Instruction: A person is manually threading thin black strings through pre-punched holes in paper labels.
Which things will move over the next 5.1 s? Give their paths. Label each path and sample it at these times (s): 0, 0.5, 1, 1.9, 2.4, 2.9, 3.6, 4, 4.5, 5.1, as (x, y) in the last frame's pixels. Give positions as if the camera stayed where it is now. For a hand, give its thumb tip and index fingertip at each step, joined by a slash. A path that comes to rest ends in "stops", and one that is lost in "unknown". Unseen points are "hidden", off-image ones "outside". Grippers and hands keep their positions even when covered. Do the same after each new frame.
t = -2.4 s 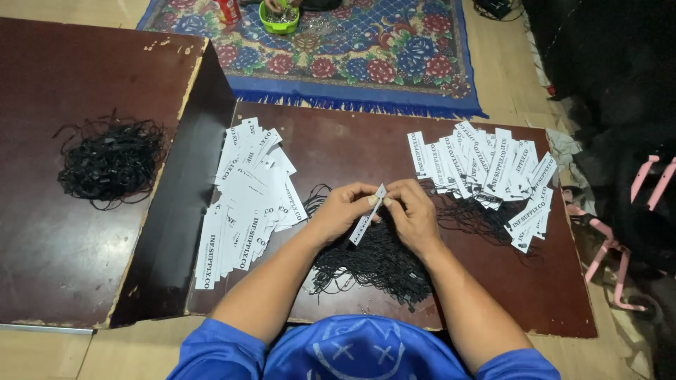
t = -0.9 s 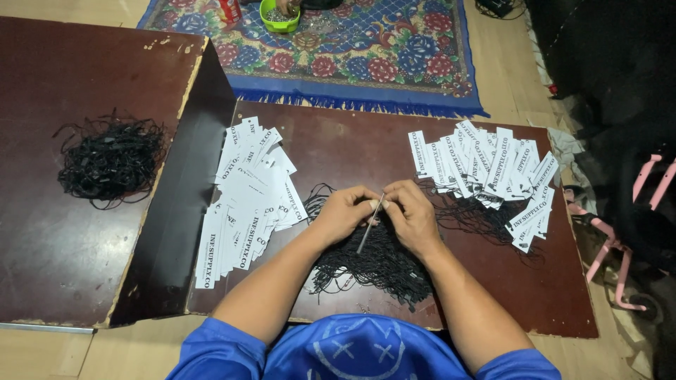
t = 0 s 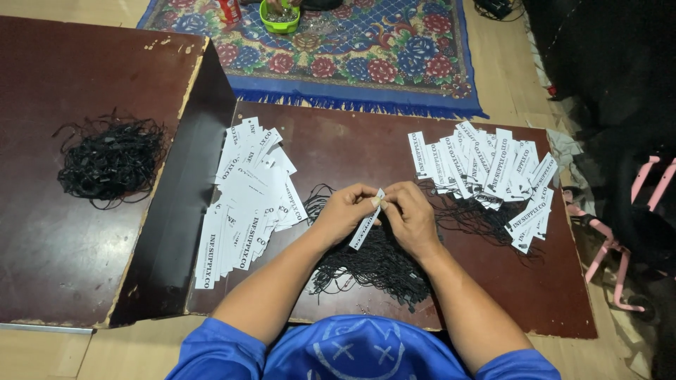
white printed paper label: (367, 220) (370, 221) (369, 221) (367, 227) (372, 231) (377, 232) (375, 231) (374, 231) stops
left hand: (381, 200)/(385, 193) (377, 199)/(383, 196) (377, 200)/(383, 195) (373, 201)/(377, 203) stops

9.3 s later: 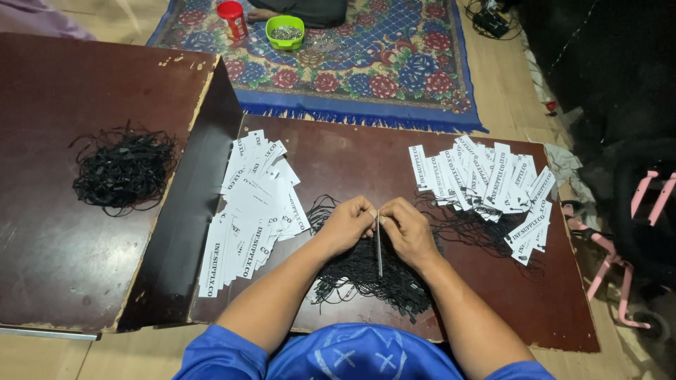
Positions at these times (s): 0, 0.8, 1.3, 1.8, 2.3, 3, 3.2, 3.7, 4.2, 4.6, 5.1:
white printed paper label: (379, 243) (379, 243) (376, 244) (366, 242) (364, 241) (377, 244) (372, 246) (362, 243) stops
right hand: (382, 215)/(380, 219) (380, 216)/(380, 219) (381, 215)/(380, 220) (379, 216)/(380, 218) (378, 217)/(378, 220) (381, 216)/(378, 217) (378, 216)/(377, 218) (376, 219)/(377, 218) (375, 220)/(373, 205) (378, 220)/(377, 211) (380, 218)/(380, 220)

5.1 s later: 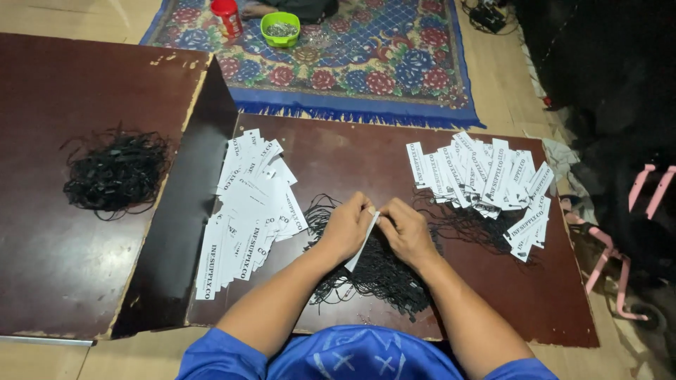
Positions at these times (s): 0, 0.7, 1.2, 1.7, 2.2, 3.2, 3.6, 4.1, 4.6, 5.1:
white printed paper label: (361, 242) (376, 244) (377, 239) (373, 241) (367, 242) (364, 241) stops
right hand: (378, 217)/(378, 219) (381, 212)/(382, 219) (378, 221)/(369, 208) (378, 217)/(374, 209) (377, 219)/(374, 212) stops

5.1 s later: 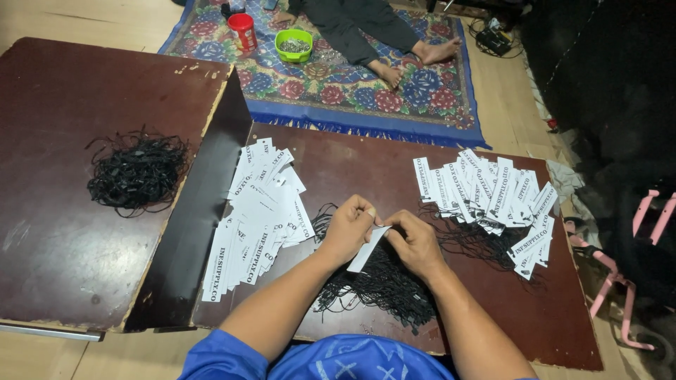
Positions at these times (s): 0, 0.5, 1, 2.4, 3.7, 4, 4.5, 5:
white printed paper label: (367, 249) (368, 248) (366, 246) (370, 243) (367, 243) (367, 238) (372, 220) (381, 205)

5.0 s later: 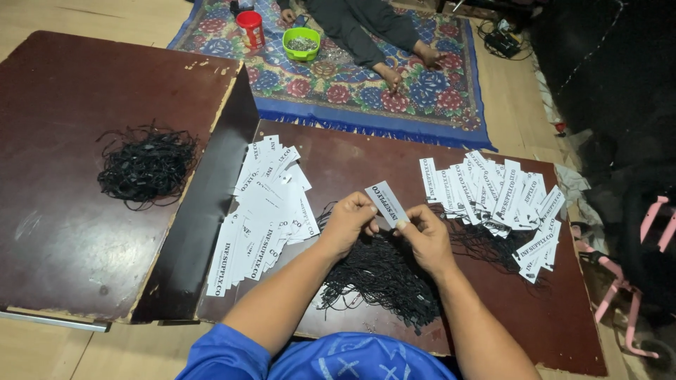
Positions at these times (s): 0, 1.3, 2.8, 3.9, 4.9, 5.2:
white printed paper label: (387, 205) (394, 196) (410, 186) (396, 195) (417, 185) (455, 174)
thin black string: (381, 226) (387, 221) (391, 222) (395, 233) (396, 223) (420, 225)
left hand: (377, 209)/(375, 211) (379, 212)/(377, 215) (373, 220)/(376, 216) (395, 233)/(389, 206) (381, 224)/(382, 224) (395, 251)/(400, 247)
right hand: (399, 223)/(400, 220) (404, 219)/(407, 214) (415, 213)/(417, 210) (404, 218)/(406, 214) (423, 210)/(423, 209) (447, 204)/(453, 202)

